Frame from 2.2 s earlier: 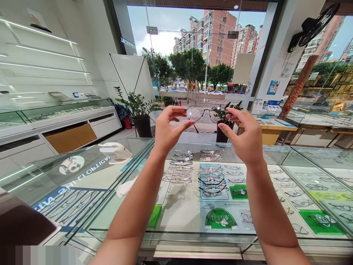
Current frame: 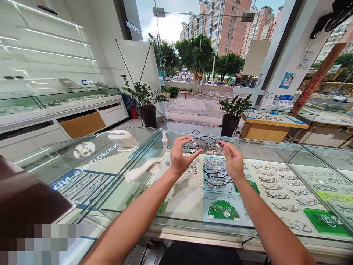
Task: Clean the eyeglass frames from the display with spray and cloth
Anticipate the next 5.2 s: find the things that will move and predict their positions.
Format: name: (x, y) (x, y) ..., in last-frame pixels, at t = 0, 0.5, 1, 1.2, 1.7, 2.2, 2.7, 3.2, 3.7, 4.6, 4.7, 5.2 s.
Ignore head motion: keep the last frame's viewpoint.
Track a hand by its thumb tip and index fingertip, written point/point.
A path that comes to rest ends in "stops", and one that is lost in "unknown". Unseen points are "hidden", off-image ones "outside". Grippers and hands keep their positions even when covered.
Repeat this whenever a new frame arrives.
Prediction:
dark round-rimmed eyeglasses: (206, 144) (203, 143) (203, 144) (202, 143) (204, 148) (207, 152) (209, 149) (201, 146) (217, 147) stops
left hand: (202, 150)/(191, 140) (201, 149)/(191, 138) (201, 149)/(191, 139) (201, 149)/(191, 139) (202, 152)/(195, 140) (204, 158)/(202, 143) (210, 154)/(210, 156) (204, 149)/(202, 152) (217, 147)/(216, 148) (217, 155)/(217, 155) (217, 154)/(217, 154) (216, 151)/(215, 151)
right hand: (225, 147)/(219, 141) (224, 145)/(217, 144) (225, 145)/(216, 144) (224, 145)/(216, 144) (217, 150)/(216, 148) (211, 156)/(211, 157) (213, 154)/(210, 153) (227, 149)/(222, 145) (249, 141)/(246, 149) (246, 139)/(248, 153) stops

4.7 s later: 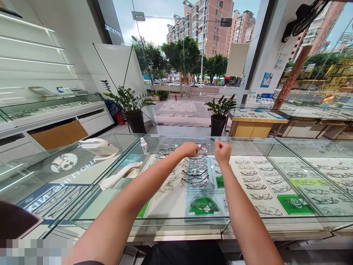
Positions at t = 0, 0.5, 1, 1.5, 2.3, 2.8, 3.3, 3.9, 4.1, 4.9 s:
clear-framed eyeglasses: (201, 152) (200, 151) (195, 146) (177, 150) (179, 150) (178, 148) (180, 149) (179, 154) (179, 153) (162, 145)
left hand: (195, 155)/(196, 155) (195, 152)/(195, 152) (189, 146)/(188, 148) (178, 151)/(179, 153) (178, 153)/(179, 154) (176, 150)/(177, 152) (176, 151)/(177, 153) (179, 154)/(181, 155) (179, 153)/(180, 154) (165, 144)/(166, 145)
right hand: (216, 140)/(219, 151) (215, 141)/(217, 151) (211, 143)/(213, 149) (191, 152)/(193, 156) (180, 157)/(182, 159) (188, 151)/(190, 155) (199, 146)/(201, 140) (186, 156)/(181, 149) (187, 155)/(182, 148) (189, 155)/(187, 154)

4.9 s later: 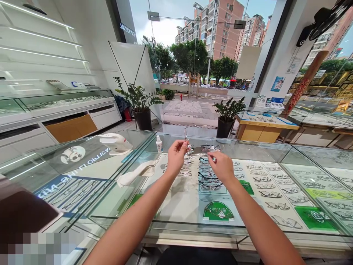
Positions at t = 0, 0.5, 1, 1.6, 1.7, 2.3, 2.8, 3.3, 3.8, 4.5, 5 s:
clear-framed eyeglasses: (186, 143) (202, 150) (205, 149) (206, 150) (207, 149) (209, 149) (203, 156) (200, 158) (206, 151) stops
small white spray bottle: (159, 144) (159, 144) (159, 144) (158, 141) (158, 142) (165, 140) (188, 153) (191, 155) (193, 157) (159, 138) (158, 144)
left hand: (188, 143)/(187, 144) (202, 154)/(201, 154) (196, 150)/(197, 148) (164, 143)/(155, 138) (164, 145)/(158, 141) (157, 128)/(167, 145) (190, 145)/(191, 157) (193, 147)/(190, 159) (200, 155)/(194, 163) (163, 143)/(162, 141) (161, 149)/(159, 145)
right hand: (209, 156)/(206, 154) (198, 162)/(199, 151) (202, 160)/(200, 151) (204, 159)/(201, 152) (204, 159)/(201, 152) (206, 157)/(203, 150) (200, 165)/(195, 161) (197, 170)/(191, 166) (206, 158)/(201, 153) stops

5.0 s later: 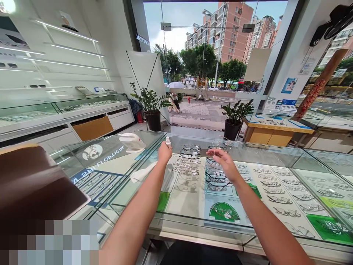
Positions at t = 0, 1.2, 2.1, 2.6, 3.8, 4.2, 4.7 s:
cream cleaning cloth: (142, 174) (156, 164) (213, 149) (217, 150) (213, 146) (218, 147) (217, 152)
left hand: (171, 148)/(169, 144) (162, 163)/(159, 167) (198, 135)/(196, 138) (206, 143)/(201, 146) (211, 148)/(206, 144) (212, 151)/(212, 150) (210, 150)/(208, 154)
right hand: (214, 156)/(209, 151) (215, 155)/(210, 151) (220, 152)/(216, 151) (213, 156)/(208, 159) (211, 157)/(205, 163) (212, 157)/(207, 165) (209, 162)/(205, 170)

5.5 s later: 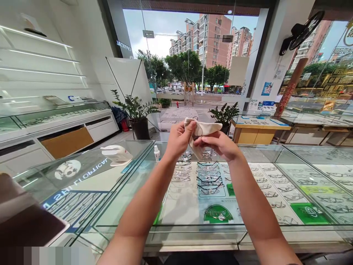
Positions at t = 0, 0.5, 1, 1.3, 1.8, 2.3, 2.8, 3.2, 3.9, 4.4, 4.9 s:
clear-framed eyeglasses: (196, 125) (195, 131) (202, 129) (202, 131) (202, 133) (205, 136) (205, 136) (206, 137) (212, 128) (199, 129) (201, 135)
cream cleaning cloth: (201, 132) (198, 132) (197, 137) (200, 144) (199, 144) (202, 139) (201, 140) (203, 142) (186, 139) hidden hidden
left hand: (197, 125)/(195, 133) (200, 130)/(197, 131) (195, 126)/(198, 131) (201, 131)/(203, 140) (203, 131)/(204, 140) (209, 142)/(209, 134) (206, 136)/(207, 137) (205, 135)/(207, 138) (188, 121)/(189, 129) (184, 124)/(185, 122) (202, 144)/(200, 125)
right hand: (201, 141)/(196, 143) (199, 139)/(197, 142) (213, 126)/(210, 128) (208, 126)/(204, 128) (203, 128)/(198, 126) (206, 125)/(202, 126) (206, 126)/(202, 126) (207, 127)/(201, 127) (222, 119)/(216, 118) (213, 127)/(209, 134) (210, 135)/(210, 146)

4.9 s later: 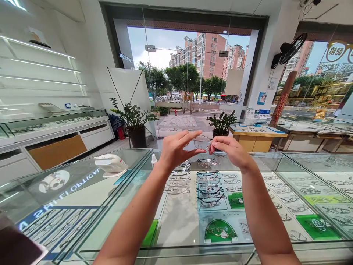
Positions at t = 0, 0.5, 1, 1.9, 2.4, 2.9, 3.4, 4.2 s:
clear-framed eyeglasses: (203, 143) (200, 131) (194, 131) (198, 133) (198, 134) (197, 132) (198, 131) (201, 130)
left hand: (203, 152)/(201, 132) (194, 141)/(184, 124) (194, 138)/(183, 124) (198, 139)/(186, 126) (198, 140)/(186, 126) (195, 140)/(187, 126) (194, 139)/(187, 127) (197, 139)/(188, 126)
right hand: (212, 142)/(212, 154) (214, 140)/(219, 121) (208, 139)/(212, 124) (211, 137)/(214, 125) stops

